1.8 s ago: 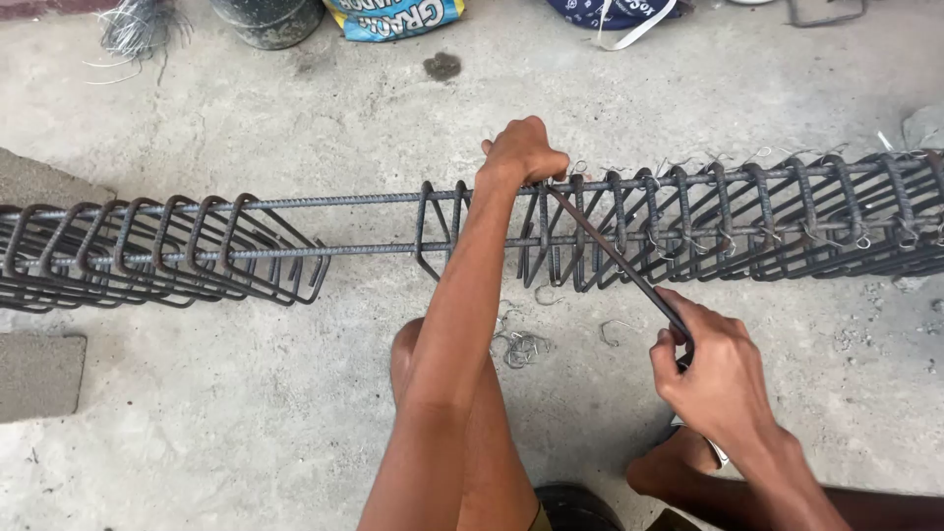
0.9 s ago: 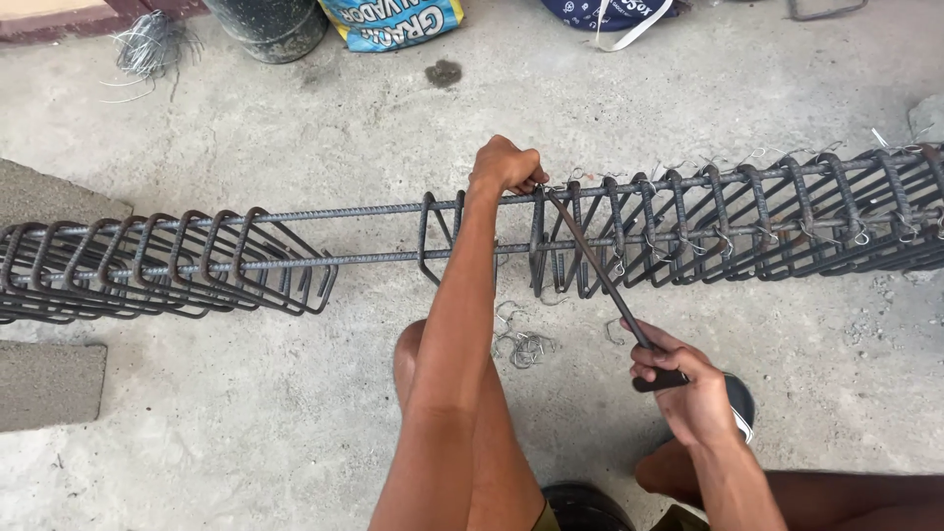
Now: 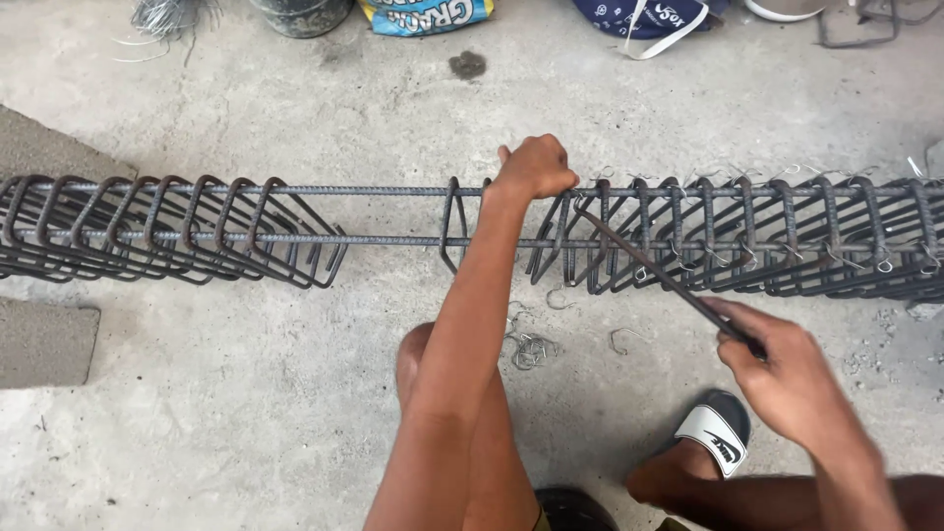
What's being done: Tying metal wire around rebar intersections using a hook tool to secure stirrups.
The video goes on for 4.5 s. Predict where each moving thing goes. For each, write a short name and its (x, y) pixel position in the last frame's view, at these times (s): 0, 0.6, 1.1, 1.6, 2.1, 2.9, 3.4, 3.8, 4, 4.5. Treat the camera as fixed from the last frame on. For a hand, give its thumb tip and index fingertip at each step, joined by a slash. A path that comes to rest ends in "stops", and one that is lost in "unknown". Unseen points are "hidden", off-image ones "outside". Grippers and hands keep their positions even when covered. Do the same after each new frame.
T-handled metal hook tool: (667, 279) (647, 275) (640, 276) (640, 275) (657, 266) (673, 256) (662, 258) (645, 277) (654, 283) (559, 268)
short tie wire piece: (575, 192) hidden hidden hidden (561, 183) (561, 182) (563, 186) (561, 176) stops
left hand: (562, 183)/(563, 183) (569, 204)/(550, 184) (564, 193)/(553, 187) (560, 189)/(552, 185) (570, 173)/(557, 177) (567, 185)/(563, 182) (566, 178)/(558, 181) (565, 174)/(556, 173) (554, 177)/(553, 177) (526, 140)/(527, 146)
right hand: (726, 351)/(707, 304) (710, 335)/(682, 297) (700, 340)/(679, 302) (702, 340)/(679, 297) (730, 328)/(697, 284) (747, 301)/(717, 276) (727, 343)/(707, 275) (712, 329)/(681, 297) (723, 338)/(690, 309) (573, 355)/(567, 313)

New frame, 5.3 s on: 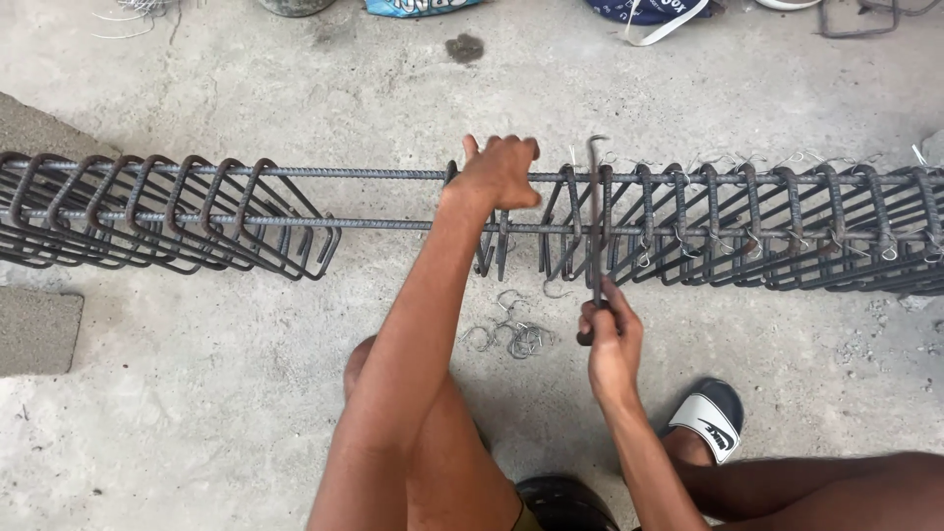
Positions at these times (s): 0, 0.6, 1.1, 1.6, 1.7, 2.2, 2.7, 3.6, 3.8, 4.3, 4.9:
T-handled metal hook tool: (596, 239) (579, 239) (574, 236) (574, 235) (574, 235) (579, 236) (621, 236) (881, 183) (877, 174) (848, 170) (858, 177)
left hand: (527, 194)/(530, 162) (569, 252)/(552, 166) (570, 254)/(553, 173) (569, 249)/(555, 171) (566, 250)/(555, 171) (567, 250)/(555, 173) (563, 247)/(556, 158) (532, 347)/(527, 338) (531, 359)/(529, 351) (530, 362)/(533, 339) (539, 330)/(537, 325)
right hand: (594, 310)/(597, 278) (574, 305)/(577, 271) (570, 304)/(577, 269) (565, 303)/(576, 270) (565, 303)/(575, 269) (567, 302)/(579, 269) (611, 306)/(620, 270) outside/(883, 213) (941, 242)/(881, 209) (925, 232)/(854, 200) (939, 242)/(857, 205)

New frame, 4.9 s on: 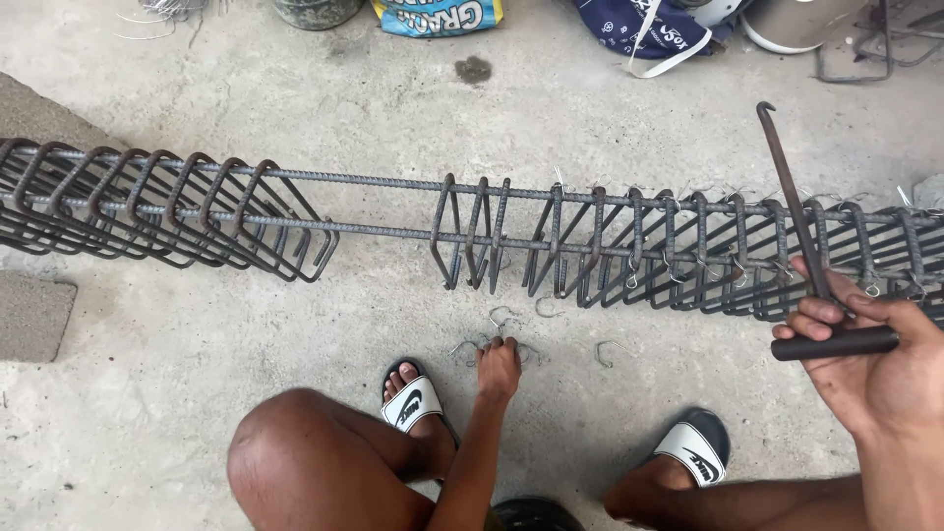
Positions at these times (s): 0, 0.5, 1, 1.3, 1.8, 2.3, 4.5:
T-handled metal hook tool: (801, 227) (790, 238) (806, 236) (816, 215) (807, 206) (781, 203) hidden
short tie wire piece: (500, 335) (501, 339) (514, 349) (587, 387) hidden hidden hidden
left hand: (513, 355)/(511, 349) (507, 363)/(511, 355) (511, 380)/(511, 373) (583, 381)/(590, 382) (486, 238)/(490, 172) (485, 265)/(492, 197) unknown
right hand: (870, 295)/(802, 254) (859, 304)/(795, 265) (875, 303)/(806, 261) (897, 279)/(813, 236) (872, 268)/(808, 232) (843, 264)/(785, 230) unknown

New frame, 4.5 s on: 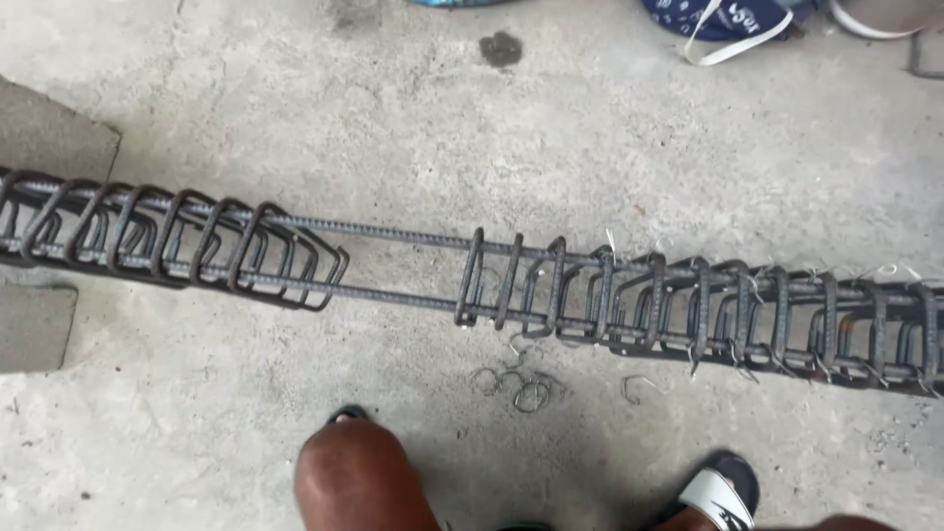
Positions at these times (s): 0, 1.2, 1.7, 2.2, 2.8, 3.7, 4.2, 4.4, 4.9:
T-handled metal hook tool: hidden hidden outside (798, 340) (592, 326) (617, 297) (609, 306) (610, 306) (598, 311)

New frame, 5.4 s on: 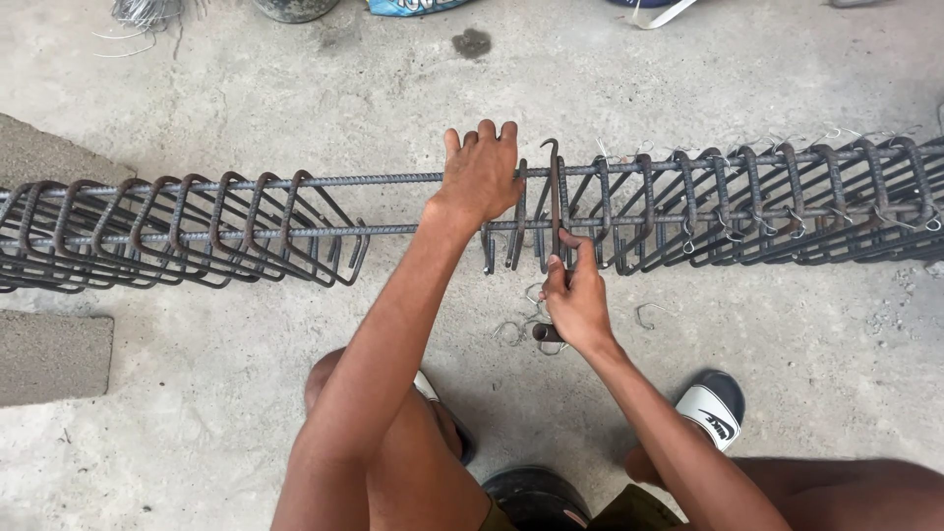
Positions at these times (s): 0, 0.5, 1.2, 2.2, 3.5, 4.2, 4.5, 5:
T-handled metal hook tool: (556, 236) (585, 228) (602, 229) (633, 213) (553, 228) (544, 227) (550, 224) (682, 170)
left hand: (516, 184)/(504, 134) (511, 172)/(500, 136) (508, 170)/(496, 138) (508, 169)/(496, 139) (505, 165)/(493, 135) (505, 164)/(493, 133) (505, 162)/(495, 133) (498, 124)/(508, 108)
right hand: (556, 262)/(558, 237) (586, 253)/(592, 231) (603, 258)/(603, 235) (631, 239)/(635, 215) (554, 250)/(557, 229) (551, 251)/(554, 229) (552, 250)/(554, 228) (664, 201)/(681, 181)

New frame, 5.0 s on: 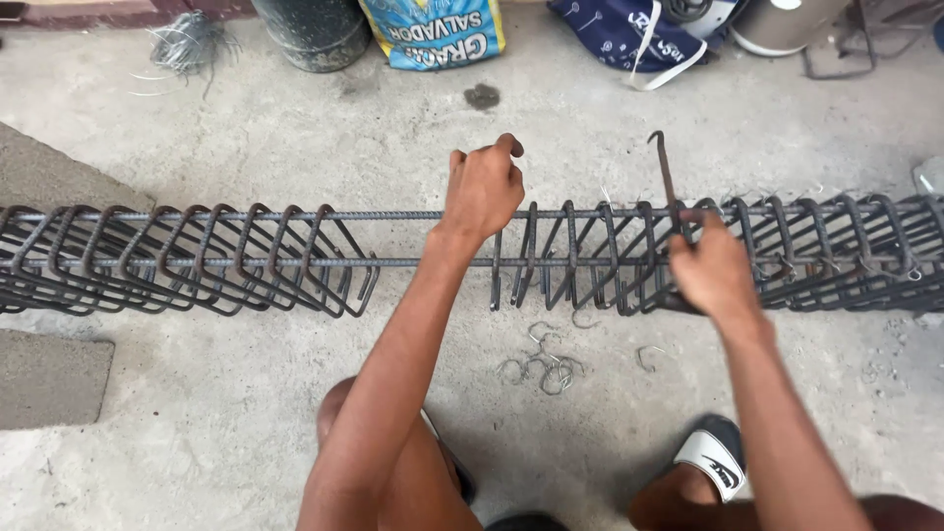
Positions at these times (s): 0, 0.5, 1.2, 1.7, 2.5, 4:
T-handled metal hook tool: (674, 214) (694, 199) (692, 211) (681, 211) (693, 207) (693, 207)
short tie wire piece: hidden (489, 107) (439, 119) (474, 144) (591, 204) (580, 238)
left hand: (508, 167)/(518, 153) (479, 105)/(496, 82) (443, 120)/(447, 99) (482, 145)/(486, 124) (592, 196)/(603, 170) (572, 231)/(559, 244)
right hand: (658, 242)/(673, 224) (703, 225)/(715, 222) (712, 243)/(712, 226) (689, 244)/(694, 231) (593, 215)/(581, 217) (592, 235)/(592, 266)

